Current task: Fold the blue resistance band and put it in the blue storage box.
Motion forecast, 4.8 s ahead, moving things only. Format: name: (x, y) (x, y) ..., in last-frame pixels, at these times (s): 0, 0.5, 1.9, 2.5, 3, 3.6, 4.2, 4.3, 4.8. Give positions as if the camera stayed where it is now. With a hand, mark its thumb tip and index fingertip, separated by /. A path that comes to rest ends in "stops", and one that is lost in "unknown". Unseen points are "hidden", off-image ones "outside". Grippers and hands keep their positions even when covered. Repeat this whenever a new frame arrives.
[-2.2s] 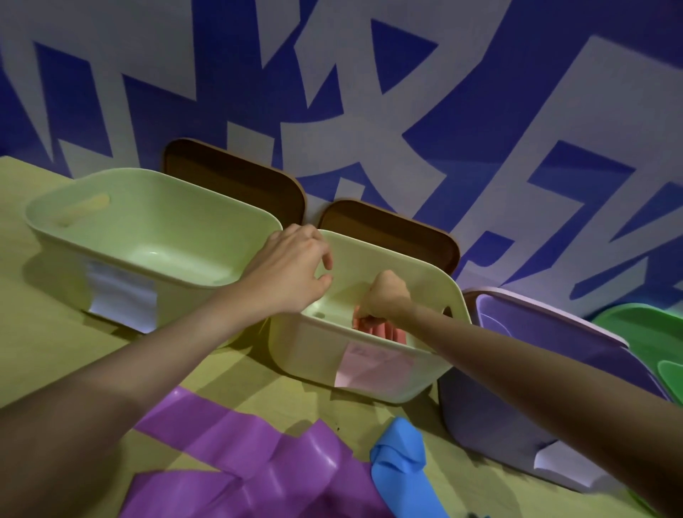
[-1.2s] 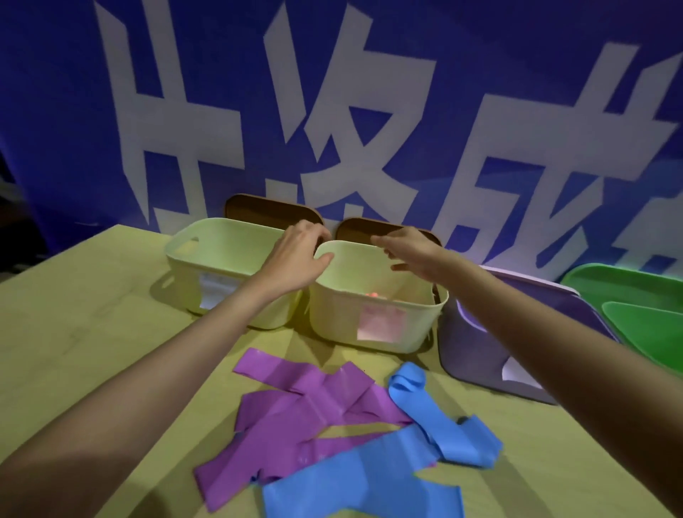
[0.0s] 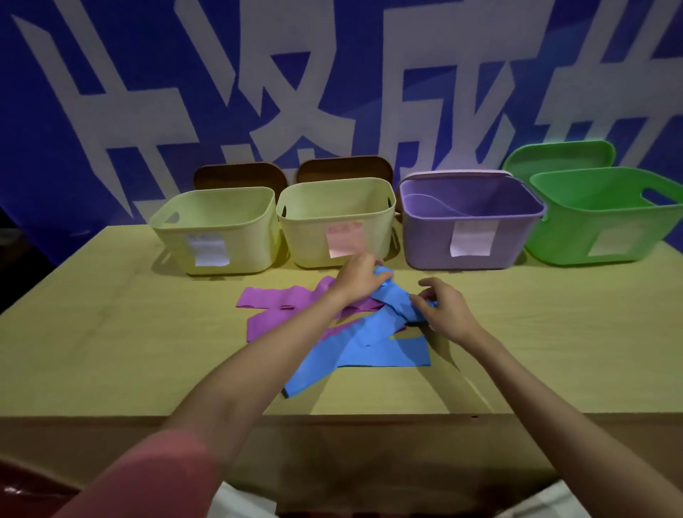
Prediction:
blue resistance band: (397, 299) (400, 300) (405, 300) (435, 311) (437, 321) (446, 327) (447, 330) stops
left hand: (392, 273)/(380, 269) (379, 269)/(372, 275) (335, 253)/(337, 251) (409, 243)/(414, 241) (407, 259)/(409, 257) (443, 336)/(447, 337) (463, 399)/(454, 396) stops
right hand: (411, 297)/(420, 285) (413, 311)/(420, 304) (486, 316)/(483, 307) (481, 363)/(480, 365) (468, 371)/(471, 385) (481, 397)/(473, 386) (478, 403)/(473, 391) (481, 404)/(477, 388) (488, 405)/(484, 404)

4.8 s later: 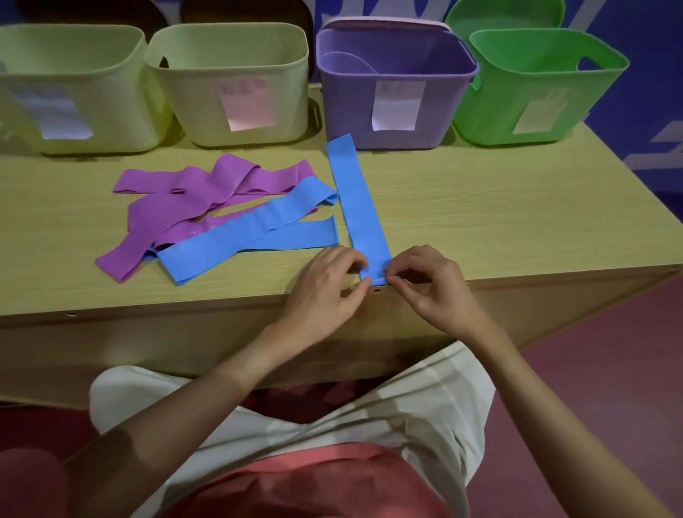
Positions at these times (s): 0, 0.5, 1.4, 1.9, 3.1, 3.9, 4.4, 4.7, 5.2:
blue resistance band: (357, 209) (358, 209) (358, 208) (357, 206) (355, 202) (354, 199) (354, 196) (356, 201) (360, 174)
left hand: (366, 277)/(363, 271) (370, 283)/(362, 281) (362, 281)/(364, 268) (361, 288)/(354, 256) (363, 262)/(358, 255) (360, 257)/(353, 255) (360, 246)/(361, 240) (354, 205)/(359, 203) (328, 95)/(335, 112)
right hand: (390, 277)/(387, 277) (384, 287)/(389, 279) (390, 278)/(388, 274) (390, 272)/(382, 260) (387, 262)/(381, 253) (383, 251)/(388, 249) (382, 247)/(381, 243) (384, 209)/(376, 208) (387, 107)/(376, 112)

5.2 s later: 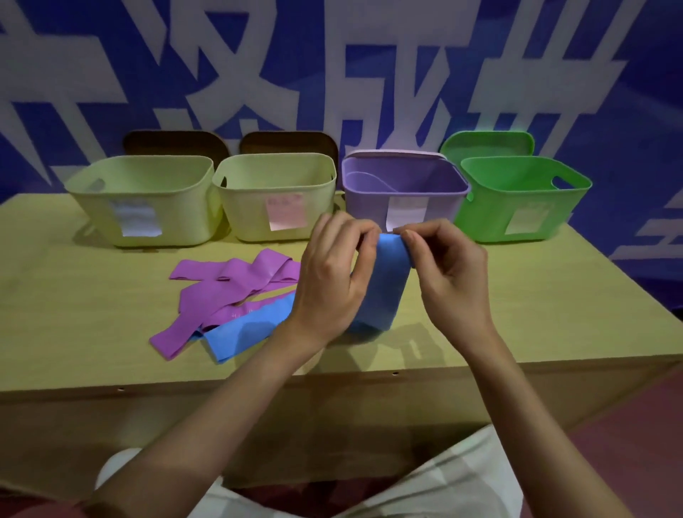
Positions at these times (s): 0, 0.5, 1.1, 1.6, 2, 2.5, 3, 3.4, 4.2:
blue resistance band: (384, 280) (347, 301) (313, 295) (303, 294) (297, 300) (296, 299) (298, 295) (294, 294) (296, 306)
left hand: (362, 228)/(365, 236) (331, 214)/(329, 244) (288, 211)/(288, 244) (289, 219)/(281, 261) (284, 221)/(273, 261) (286, 224)/(272, 265) (289, 232)/(281, 260) (282, 227)/(267, 268) (284, 236)/(270, 278)
right hand: (404, 235)/(396, 239) (361, 238)/(362, 235) (325, 248)/(326, 255) (315, 252)/(312, 240) (308, 256)/(309, 241) (306, 251)/(303, 242) (312, 258)/(311, 244) (305, 260)/(306, 244) (307, 270)/(306, 259)

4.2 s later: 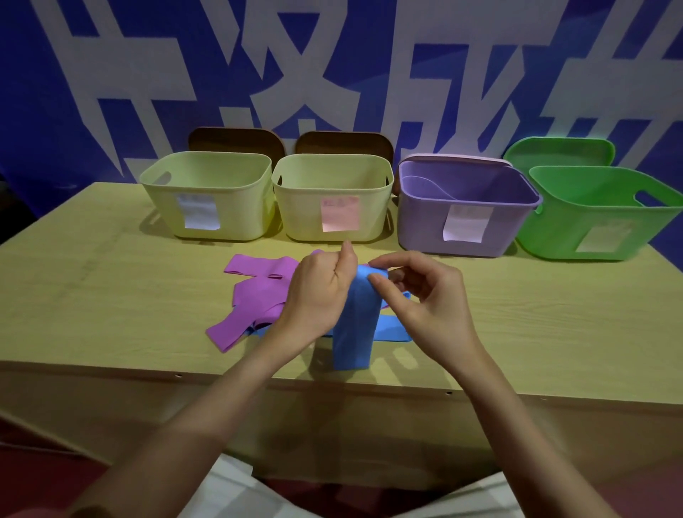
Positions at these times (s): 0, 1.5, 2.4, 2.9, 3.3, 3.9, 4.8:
blue resistance band: (359, 314) (362, 192) (342, 185) (342, 181) (343, 182) (342, 178) (337, 170)
left hand: (349, 240)/(334, 282) (345, 138)/(345, 171) (333, 128)/(334, 159) (325, 133)/(327, 163) (330, 130)/(335, 163) (328, 127)/(330, 164) (319, 125)/(322, 157)
right hand: (372, 278)/(372, 266) (368, 162)/(368, 147) (352, 152)/(353, 139) (345, 153)/(344, 139) (350, 150)/(349, 141) (351, 149)/(349, 143) (344, 154)/(343, 141)

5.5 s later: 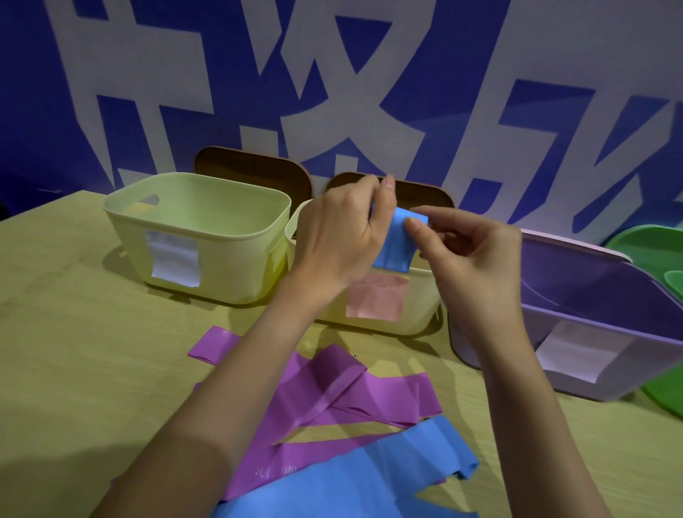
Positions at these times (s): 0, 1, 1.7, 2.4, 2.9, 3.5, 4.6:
blue resistance band: (399, 237) (398, 215) (410, 246) (330, 336) (195, 260) (160, 192) (248, 252)
left hand: (380, 172)/(374, 214) (364, 166)/(371, 221) (408, 198)/(387, 259) (314, 389)/(303, 328) (182, 294)/(190, 271) (146, 202)/(185, 208) (179, 198)/(185, 196)
right hand: (409, 219)/(409, 205) (394, 221)/(408, 190) (418, 250)/(421, 221) (327, 346)/(342, 319) (221, 230)/(223, 228) (150, 212)/(159, 166) (246, 260)/(245, 248)

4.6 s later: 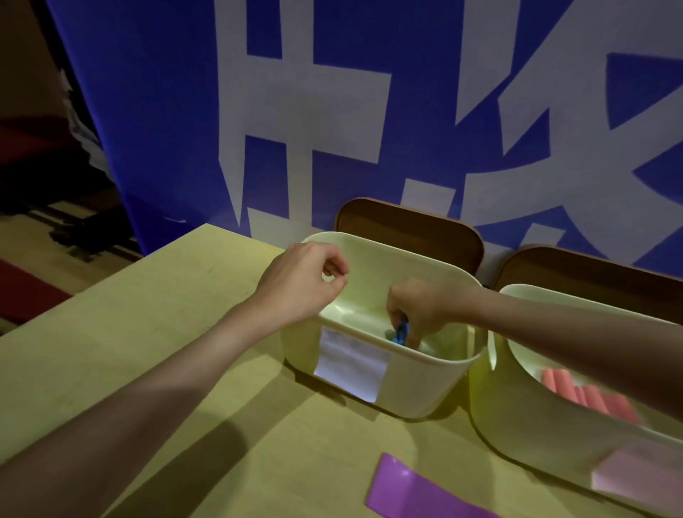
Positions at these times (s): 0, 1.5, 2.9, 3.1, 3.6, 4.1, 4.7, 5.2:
blue resistance band: (401, 332) (425, 341) hidden hidden hidden hidden hidden hidden
left hand: (344, 272)/(349, 268) (351, 266)/(353, 260) outside outside unknown
right hand: (402, 345)/(395, 324) (392, 324)/(405, 314) outside outside outside unknown

